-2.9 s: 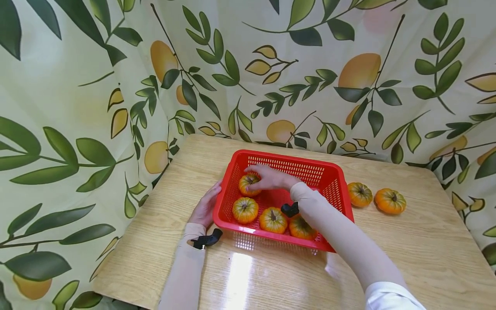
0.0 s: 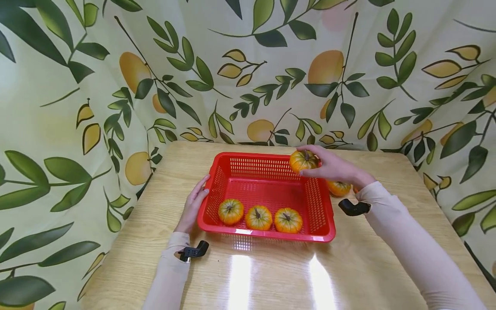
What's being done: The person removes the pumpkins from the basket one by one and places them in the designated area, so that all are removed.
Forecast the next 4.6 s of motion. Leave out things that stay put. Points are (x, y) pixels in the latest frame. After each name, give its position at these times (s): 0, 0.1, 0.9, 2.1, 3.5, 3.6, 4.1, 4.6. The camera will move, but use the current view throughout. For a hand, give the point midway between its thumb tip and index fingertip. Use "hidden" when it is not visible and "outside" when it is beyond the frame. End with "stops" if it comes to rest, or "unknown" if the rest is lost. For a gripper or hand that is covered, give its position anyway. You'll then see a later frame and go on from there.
small orange pumpkin: (304, 162) (307, 161) (353, 152) (400, 169) (397, 182) stops
right hand: (302, 161) (305, 160) (354, 152) (402, 166) (403, 180) stops

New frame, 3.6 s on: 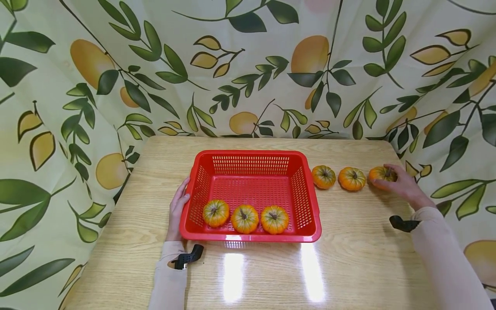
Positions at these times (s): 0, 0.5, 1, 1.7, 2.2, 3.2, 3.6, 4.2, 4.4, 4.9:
right hand: (386, 172) (386, 173) (384, 174) (391, 154) (370, 146) (327, 144) (311, 150) (295, 157) (289, 162) (279, 174)

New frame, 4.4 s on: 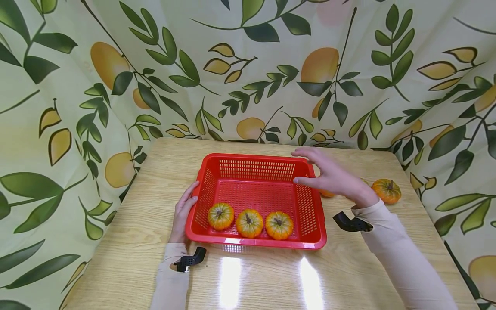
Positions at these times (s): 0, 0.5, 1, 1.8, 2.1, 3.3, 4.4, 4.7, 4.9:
small orange pumpkin: (279, 226) (279, 226) (279, 226) (279, 226) (279, 226) (277, 226) (277, 220) (277, 212) (277, 209)
right hand: (297, 168) (286, 179) (277, 192) (269, 211) (269, 213) (271, 228) (273, 222) (273, 213) (273, 208)

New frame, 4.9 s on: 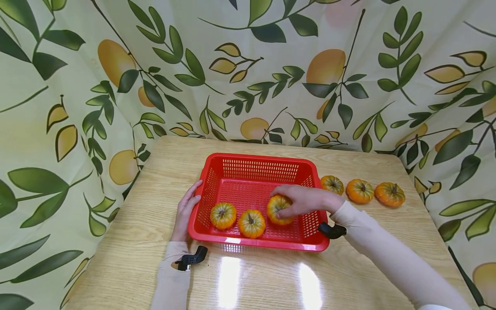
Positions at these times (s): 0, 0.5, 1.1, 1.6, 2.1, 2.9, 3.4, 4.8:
small orange pumpkin: (281, 210) (286, 199) (297, 193) (309, 191) (325, 192) (341, 195) (344, 202) (340, 214)
right hand: (276, 209) (281, 195) (291, 187) (305, 184) (322, 183) (342, 186) (346, 193) (343, 204)

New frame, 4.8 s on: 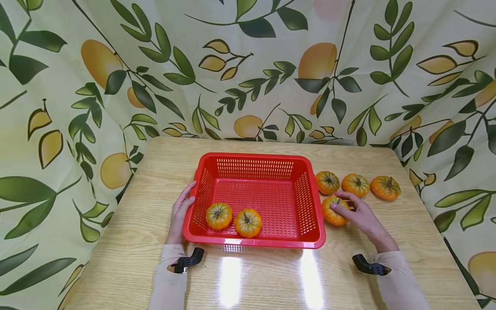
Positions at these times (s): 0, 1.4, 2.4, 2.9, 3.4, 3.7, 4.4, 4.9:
right hand: (339, 200) (336, 201) (348, 196) (349, 186) (336, 179) (328, 175) (306, 165) (285, 166)

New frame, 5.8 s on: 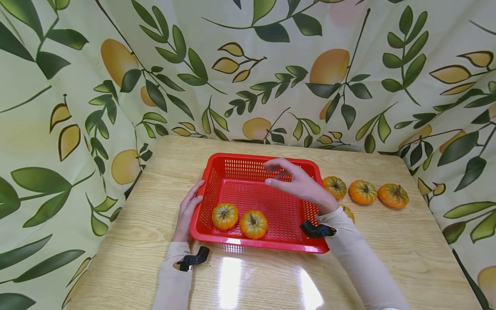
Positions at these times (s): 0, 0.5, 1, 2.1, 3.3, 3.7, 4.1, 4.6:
small orange pumpkin: (253, 225) (253, 225) (253, 225) (254, 225) (250, 220) (248, 215) (247, 209) (248, 197)
right hand: (268, 176) (256, 185) (247, 200) (248, 226) (245, 220) (243, 212) (243, 206) (244, 193)

